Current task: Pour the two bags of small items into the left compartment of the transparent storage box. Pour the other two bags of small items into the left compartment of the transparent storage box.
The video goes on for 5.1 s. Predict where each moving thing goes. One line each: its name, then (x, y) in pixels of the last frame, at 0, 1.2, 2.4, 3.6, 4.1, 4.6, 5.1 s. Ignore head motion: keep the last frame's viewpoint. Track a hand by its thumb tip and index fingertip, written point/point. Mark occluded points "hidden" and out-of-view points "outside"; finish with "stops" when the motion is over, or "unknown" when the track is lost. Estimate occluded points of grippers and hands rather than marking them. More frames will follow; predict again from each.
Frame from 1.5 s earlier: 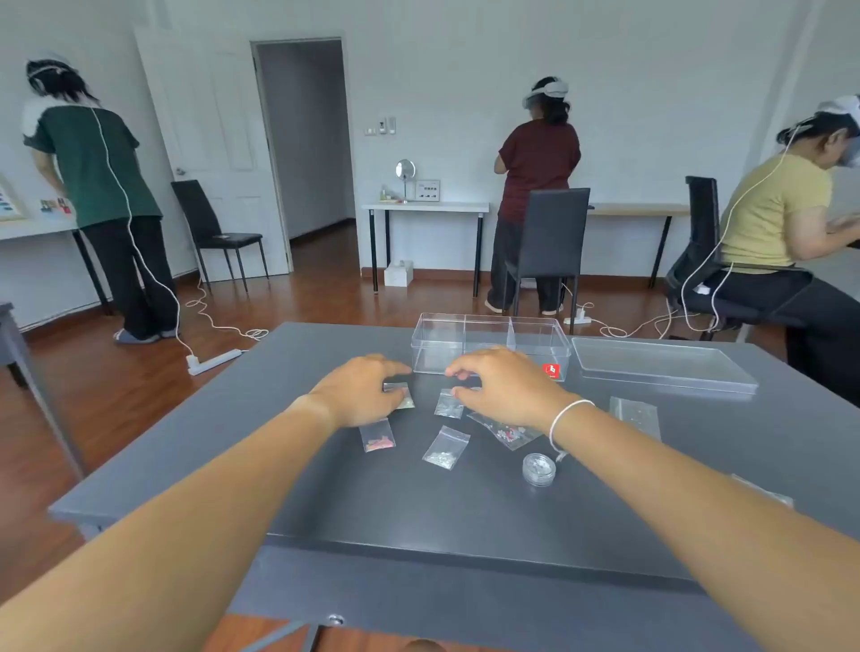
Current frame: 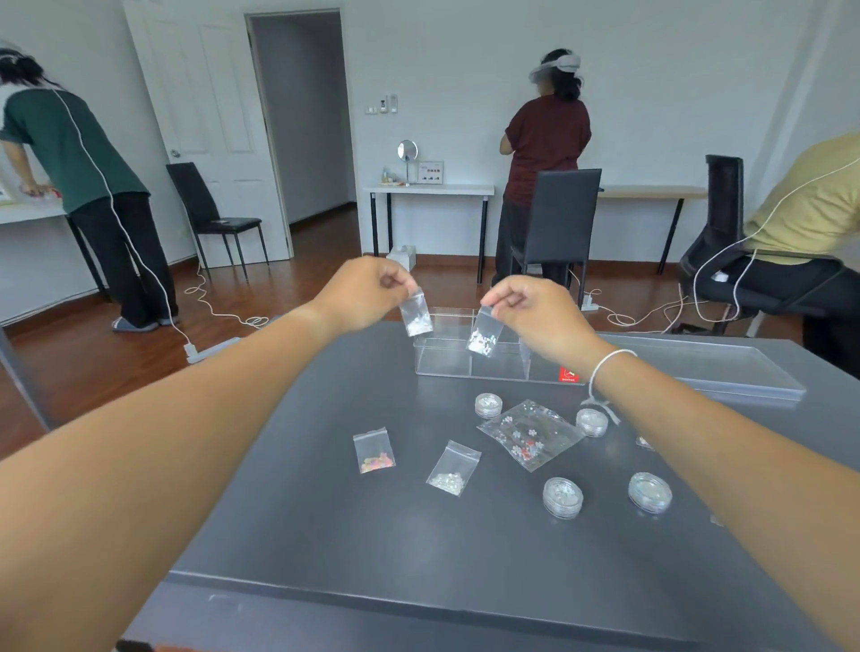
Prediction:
small zip bag of white beads: (417, 315) (442, 361) hidden hidden hidden hidden hidden
small zip bag of silver sequins: (484, 333) (468, 316) (443, 361) (443, 361) (443, 361) (443, 361) hidden
small zip bag of pink beads: (374, 450) (374, 450) (372, 453) (373, 454) (411, 363) (440, 330) (446, 357)
small zip bag of pearly white pieces: (454, 468) (454, 468) (454, 468) (456, 478) (469, 392) (492, 341) (492, 342)
left hand: (410, 288)/(418, 296) (414, 314)/(432, 313) (381, 439)/(387, 429) (378, 445)/(382, 439) (412, 357)/(412, 352) (442, 325)/(446, 321) (452, 335)/(458, 336)
right hand: (495, 306)/(482, 306) (480, 291)/(464, 291) (448, 333)/(429, 337) (452, 458)/(443, 458) (477, 371)/(474, 375) (504, 327)/(500, 324) (505, 327)/(499, 324)

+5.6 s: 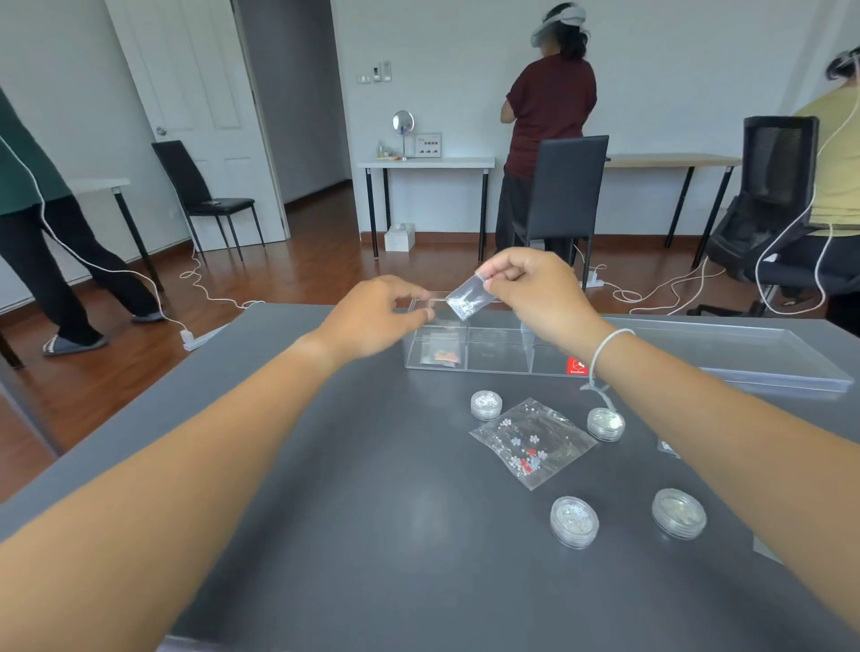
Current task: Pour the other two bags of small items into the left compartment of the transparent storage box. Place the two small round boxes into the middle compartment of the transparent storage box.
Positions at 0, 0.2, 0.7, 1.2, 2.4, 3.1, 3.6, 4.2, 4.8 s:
small zip bag of pearly white pieces: (469, 297) (452, 294) (442, 344) stops
small round clear jar: (486, 405) (486, 405) (486, 405) (486, 405) (485, 407) (492, 400) (476, 309) (487, 318) (485, 328)
small round clear jar: (606, 423) (606, 423) (606, 423) (606, 423) (603, 422) (591, 369) (548, 307) (552, 290) (547, 293)
left hand: (430, 311)/(432, 300) (423, 330)/(422, 305) (414, 336)/(413, 310) (413, 336)/(414, 311) (491, 418)/(505, 398) (503, 405)/(511, 401) (483, 311)/(491, 303) (498, 322)/(497, 320) (495, 329)/(489, 325)
right hand: (487, 278)/(474, 275) (470, 273)/(452, 274) (447, 303)/(427, 317) (467, 309)/(440, 309) (597, 434)/(585, 413) (584, 382)/(585, 365) (538, 314)/(540, 303) (542, 293)/(544, 284) (539, 298)/(541, 288)

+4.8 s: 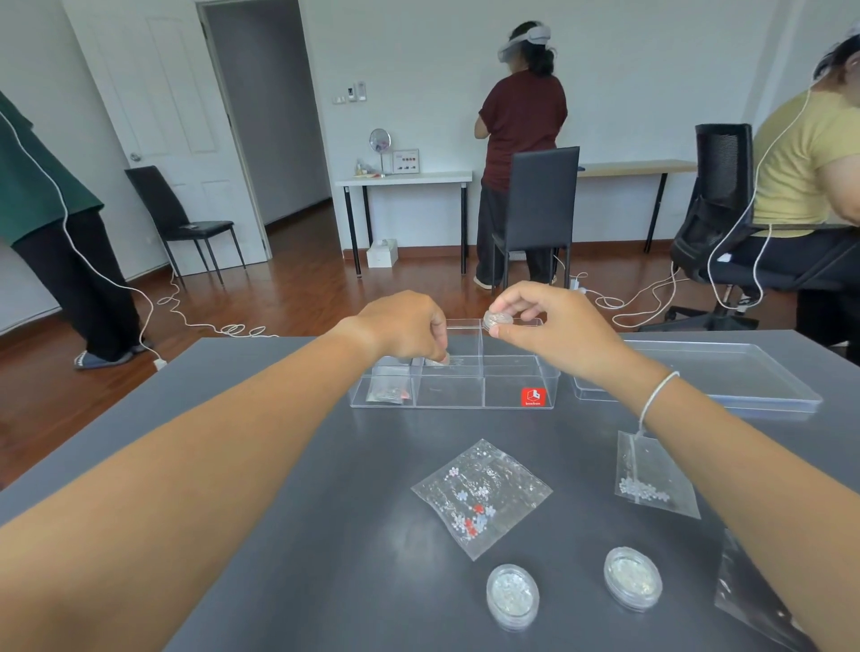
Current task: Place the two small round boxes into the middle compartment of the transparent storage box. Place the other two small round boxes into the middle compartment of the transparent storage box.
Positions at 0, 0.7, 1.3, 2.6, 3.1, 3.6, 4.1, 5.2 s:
small round clear jar: (497, 320) (471, 324) (458, 346) (463, 356) stops
round clear jar of white glitter: (512, 596) (512, 596) (512, 596) (512, 596) (512, 596) (512, 596) (512, 596) (497, 519)
round clear jar of pale glitter: (632, 578) (632, 578) (632, 578) (632, 578) (632, 578) (632, 578) (631, 574) (575, 493)
left hand: (448, 359)/(442, 355) (376, 343)/(379, 330) (361, 360)/(368, 341) (361, 360)/(368, 343) (375, 349)/(380, 318) (515, 505)/(537, 461) (542, 647)/(552, 573) (518, 548)/(532, 503)
right hand: (488, 326)/(489, 315) (461, 330)/(460, 319) (449, 344)/(458, 340) (458, 341)/(462, 348) (494, 363)/(497, 367) (572, 521)/(567, 500) (615, 622)/(602, 570) (563, 527)/(553, 492)

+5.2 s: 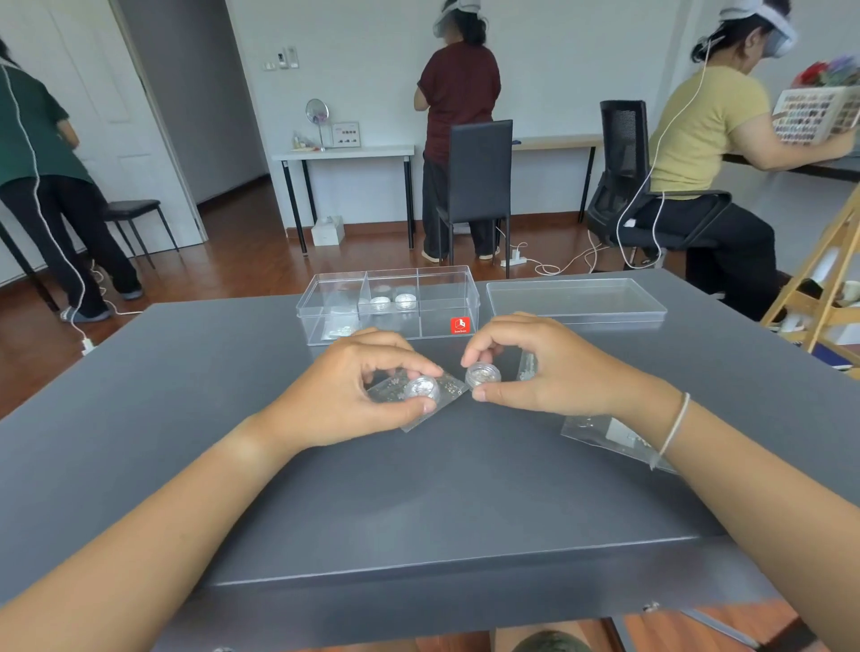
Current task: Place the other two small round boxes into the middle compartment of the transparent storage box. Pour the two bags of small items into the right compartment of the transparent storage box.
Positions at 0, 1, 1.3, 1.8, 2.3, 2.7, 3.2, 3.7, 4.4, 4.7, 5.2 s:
round clear jar of white glitter: (423, 391) (380, 280) (383, 304) (382, 314) stops
round clear jar of pale glitter: (482, 376) (424, 263) (434, 269) (435, 272) (430, 275) (401, 284) (400, 302) (399, 307) (402, 319) stops
left hand: (437, 405)/(447, 377) (388, 282)/(394, 270) (394, 305)/(396, 299) (394, 320)/(392, 310) (348, 279)/(350, 269) (315, 299)/(318, 287) (315, 306)/(318, 293) (314, 308)/(318, 293) (315, 308)/(320, 293) (325, 291)/(331, 273) (419, 356)/(434, 338)
right hand: (471, 394)/(464, 372) (414, 272)/(409, 254) (422, 275)/(419, 258) (425, 276)/(422, 261) (419, 281)/(417, 265) (394, 289)/(387, 278) (395, 309)/(394, 302) (397, 312)/(397, 307) (399, 295)/(401, 293) (450, 292)/(452, 290) (518, 350)/(521, 340)

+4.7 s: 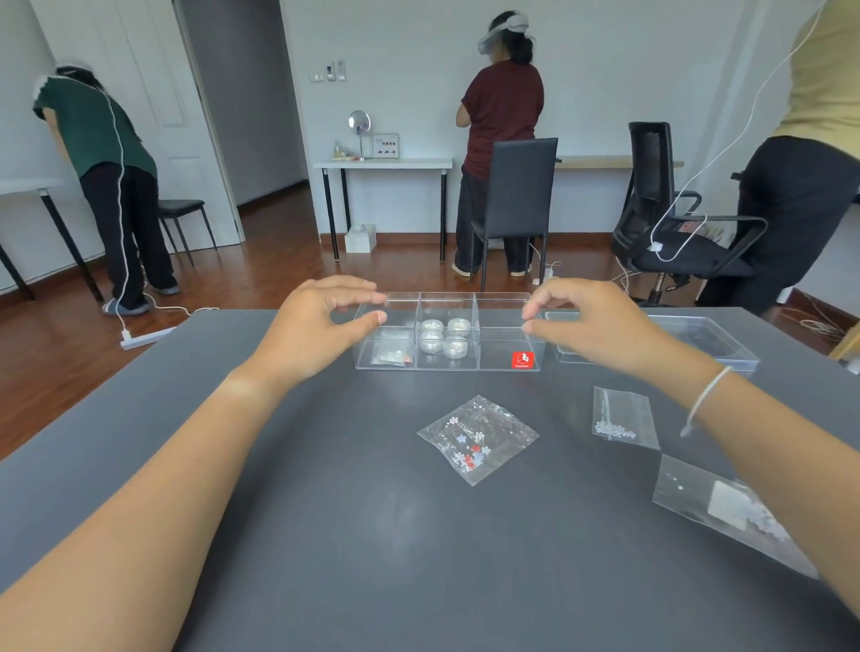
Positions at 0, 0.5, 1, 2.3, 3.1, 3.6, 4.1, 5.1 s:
clear bag of white and red flowers: (477, 438) (477, 438) (487, 442) (463, 443) (509, 293) (494, 304) (501, 325) (504, 335)
clear bag of white flowers: (625, 417) (625, 417) (619, 418) (607, 417) (613, 412) (617, 407) (616, 413) (609, 400)
left hand: (383, 315)/(391, 296) (487, 398)/(505, 378) (496, 440)/(517, 402) (477, 409)/(483, 415) (492, 263)/(497, 259) (494, 269)/(498, 271) (494, 295)/(503, 303) (452, 284)/(459, 286)
right hand: (521, 326)/(524, 324) (592, 396)/(597, 385) (587, 411)/(586, 388) (599, 390)/(582, 380) (603, 365)/(602, 366) (602, 360)/(604, 361) (599, 363)/(598, 365) (595, 352)/(593, 353)

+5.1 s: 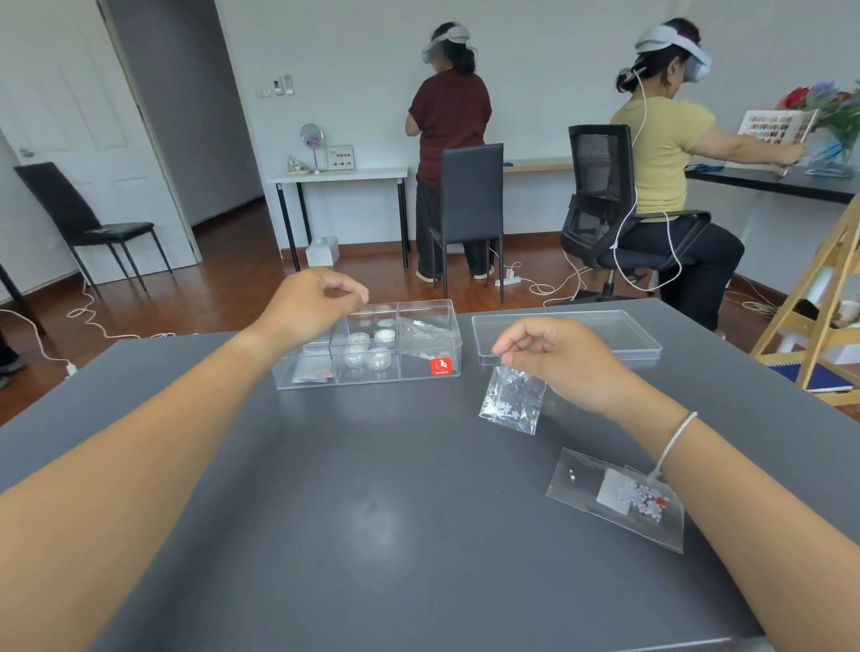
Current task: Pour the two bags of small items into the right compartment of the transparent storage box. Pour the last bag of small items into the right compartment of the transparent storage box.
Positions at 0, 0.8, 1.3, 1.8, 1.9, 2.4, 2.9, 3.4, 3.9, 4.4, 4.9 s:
clear bag of white flowers: (513, 399) (433, 295) (433, 333) (427, 338) (427, 338) (427, 338) (427, 338) (427, 338) (427, 338) (427, 338) hidden
clear bag of flowers with white label: (617, 497) (617, 497) (617, 497) (617, 497) (617, 497) (617, 497) (617, 497) (599, 479) (503, 372) (405, 297) (415, 318)
left hand: (365, 296)/(371, 298) (292, 344)/(294, 331) (291, 346)/(292, 338) (290, 346)/(292, 339) (290, 346)/(292, 339) (365, 335)/(371, 311) (602, 497)/(615, 441) (595, 489)/(609, 439) (489, 339)/(517, 325) (403, 254)/(423, 248) (421, 280)/(451, 282)
right hand: (498, 353)/(492, 355) (441, 264)/(427, 261) (433, 296)/(404, 303) (459, 313)/(432, 303) (481, 325)/(458, 313) (571, 356)/(560, 342) (576, 353)/(567, 339) (570, 353)/(561, 338) (569, 352)/(559, 339) (567, 350)/(556, 340) (563, 354)/(557, 345)

